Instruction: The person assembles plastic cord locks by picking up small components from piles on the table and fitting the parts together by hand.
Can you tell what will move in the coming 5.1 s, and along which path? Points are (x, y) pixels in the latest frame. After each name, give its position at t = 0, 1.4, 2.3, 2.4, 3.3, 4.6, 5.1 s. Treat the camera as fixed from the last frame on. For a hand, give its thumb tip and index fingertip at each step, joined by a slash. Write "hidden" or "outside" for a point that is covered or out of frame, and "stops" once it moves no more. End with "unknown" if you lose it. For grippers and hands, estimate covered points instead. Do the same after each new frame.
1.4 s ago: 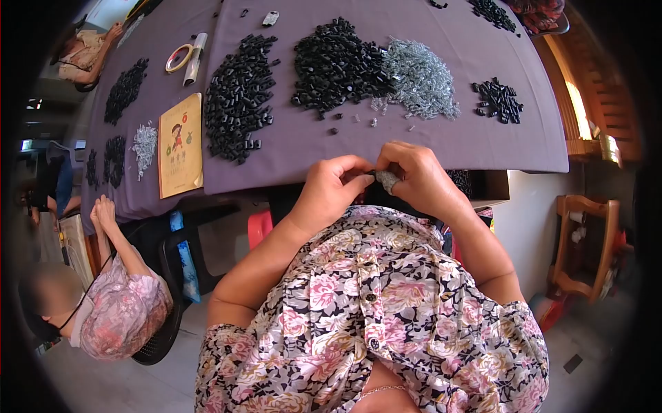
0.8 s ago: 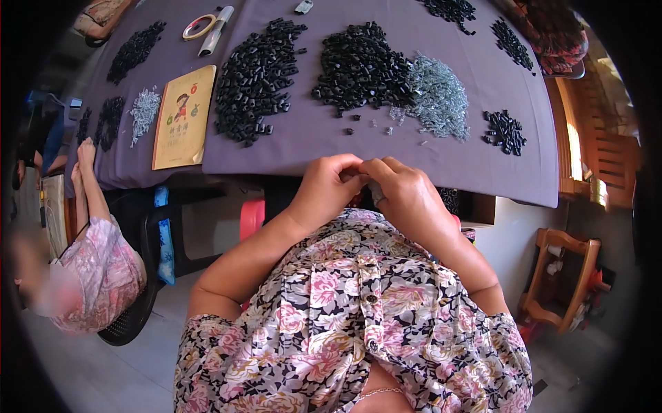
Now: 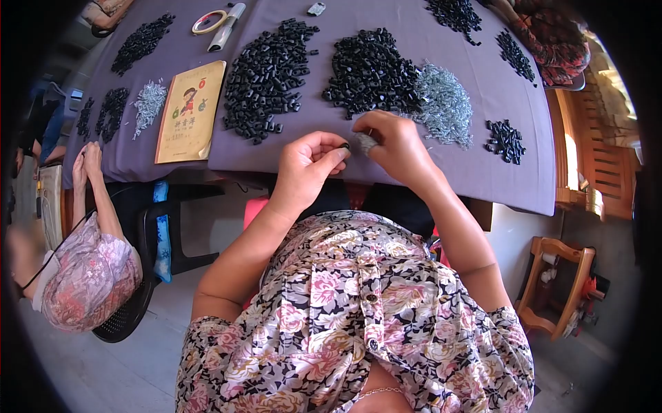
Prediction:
black plastic cord lock: (344, 147) (379, 155) hidden hidden hidden (491, 151) hidden
left hand: (344, 149)/(345, 144) (372, 156)/(376, 153) (367, 142)/(375, 145) (366, 140)/(375, 142) (366, 140)/(380, 141) (357, 128)/(357, 122) (361, 134)/(360, 122)
right hand: (369, 143)/(359, 128) (394, 177)/(382, 145) (370, 167)/(373, 133) (367, 164)/(372, 124) (371, 161)/(370, 126) (485, 157)/(493, 142) (414, 158)/(415, 136)

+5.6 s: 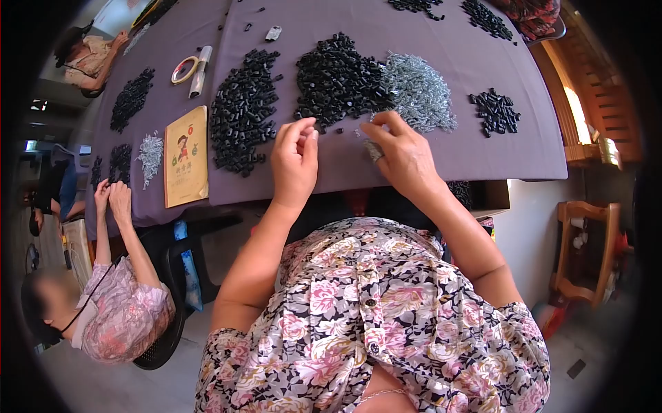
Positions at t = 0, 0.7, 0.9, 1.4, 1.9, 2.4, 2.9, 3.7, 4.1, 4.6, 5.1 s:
black plastic cord lock: hidden hidden hidden hidden (327, 129) (324, 143) (340, 159) (329, 162) (328, 160) (341, 163) (356, 170)
left hand: (314, 134)/(314, 121) (330, 135)/(329, 124) (323, 120)/(324, 111) (343, 119)/(339, 111) (328, 134)/(327, 127) (317, 147)/(322, 141) (337, 161)/(340, 155) (326, 166)/(329, 161) (326, 163)/(329, 159) (342, 166)/(343, 163) (355, 176)/(357, 170)
right hand: (379, 152)/(368, 132) (371, 157)/(358, 137) (369, 156)/(357, 138) (369, 156)/(359, 141) (370, 154)/(361, 138) (367, 151)/(363, 137) (363, 167)/(352, 152) (357, 134)/(348, 123) (349, 136)/(342, 125) (355, 163)/(349, 159) (376, 171)/(360, 161)

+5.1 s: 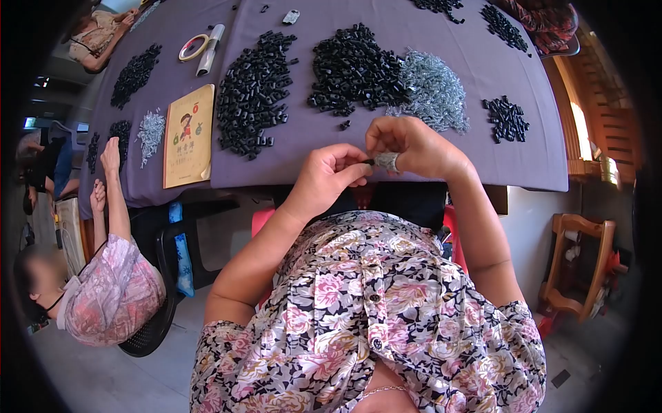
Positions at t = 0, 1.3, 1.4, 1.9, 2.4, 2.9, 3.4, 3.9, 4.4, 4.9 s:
black plastic cord lock: (369, 162) hidden hidden hidden hidden hidden (495, 119) hidden hidden hidden
left hand: (367, 168)/(369, 162) (351, 133)/(360, 134) (351, 134)/(361, 137) (354, 137)/(371, 142) (360, 147)/(373, 156) (366, 155)/(379, 161) (356, 144)/(372, 152) (321, 109)/(319, 96) (328, 124)/(325, 112) (325, 133)/(325, 117)
right hand: (390, 165)/(375, 153) (368, 154)/(362, 125) (364, 155)/(361, 129) (363, 161)/(361, 140) (365, 165)/(361, 146) (371, 172)/(369, 149) (484, 118)/(494, 110) (495, 127)/(494, 105) (441, 155)/(436, 133) (433, 157)/(424, 132)

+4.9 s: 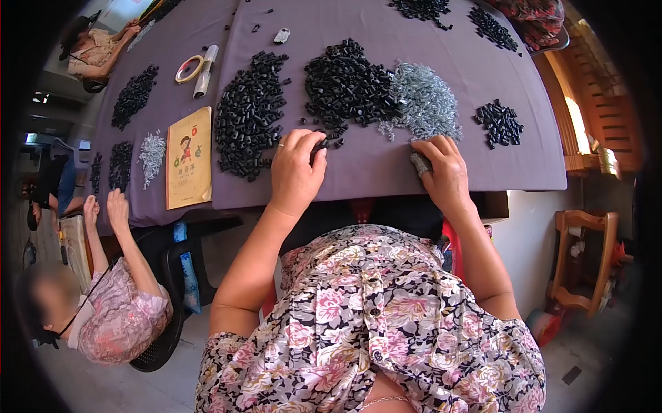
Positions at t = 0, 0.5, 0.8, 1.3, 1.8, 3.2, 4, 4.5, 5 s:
black plastic cord lock: hidden hidden hidden (320, 144) (313, 142) (330, 154) (337, 163) (337, 164) (343, 167)
left hand: (321, 152)/(321, 137) (327, 150)/(319, 141) (325, 151)/(317, 146) (319, 147)/(314, 143) (312, 146)/(313, 136) (328, 157)/(330, 149) (338, 168)/(340, 161) (336, 168)/(337, 162) (342, 170)/(342, 163)
right hand: (427, 169)/(418, 145) (427, 168)/(418, 144) (426, 167)/(418, 145) (426, 167)/(419, 145) (358, 148)/(342, 127) (360, 141)/(356, 131) (345, 162)/(344, 159) (361, 156)/(359, 148) (432, 158)/(424, 144)

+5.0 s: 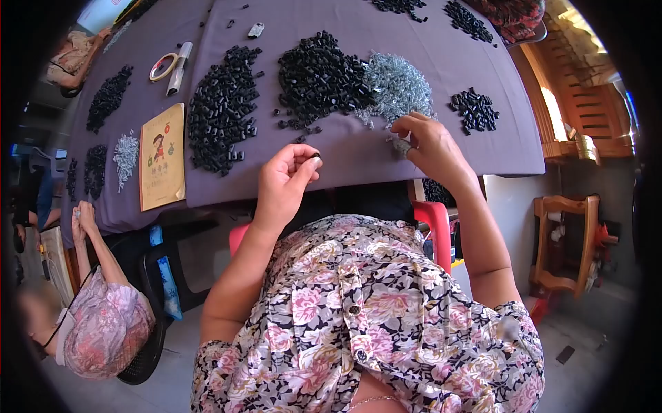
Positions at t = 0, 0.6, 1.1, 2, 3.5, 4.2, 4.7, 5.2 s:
left hand: (316, 160)/(316, 153) (322, 167)/(322, 160) (318, 166)/(320, 159) (319, 165)/(318, 159) (316, 162)/(317, 156) (316, 164)/(317, 158) (311, 159)/(313, 153) (308, 149)/(316, 146)
right hand: (408, 145)/(399, 131) (344, 169)/(338, 156) (333, 170)/(325, 156) (333, 144)/(320, 130) (332, 157)/(320, 146) (332, 162)/(318, 152) (328, 164)/(311, 149) (321, 166)/(316, 147)

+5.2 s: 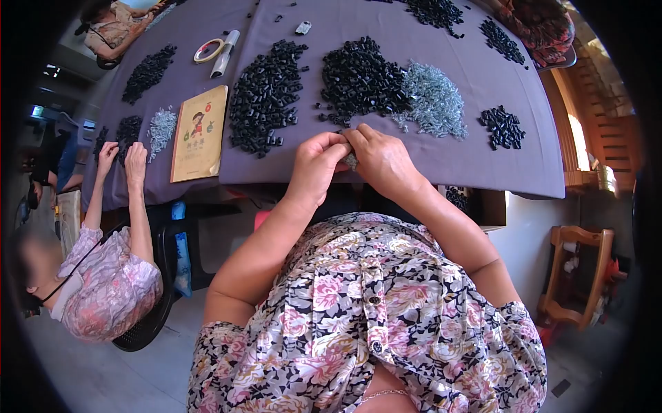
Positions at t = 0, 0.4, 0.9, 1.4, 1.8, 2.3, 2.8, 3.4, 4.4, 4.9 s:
black plastic cord lock shell: hidden hidden hidden hidden hidden (338, 135) (337, 137) (354, 131) hidden hidden
left hand: (344, 143)/(353, 141) (348, 145)/(360, 150) (355, 147)/(363, 155) (343, 140)/(354, 147) (334, 134)/(341, 130) (340, 144)/(337, 130) (337, 140)/(335, 134) (353, 134)/(354, 126) (390, 141)/(387, 142) (343, 87)/(341, 76)
right hand: (355, 160)/(352, 142) (359, 159)/(359, 149) (362, 166)/(360, 150) (411, 142)/(418, 126) (470, 144)/(471, 125) (433, 161)/(425, 138) (421, 145)/(413, 127) (422, 143)/(418, 126) (407, 153)/(405, 137) (412, 152)/(408, 137)

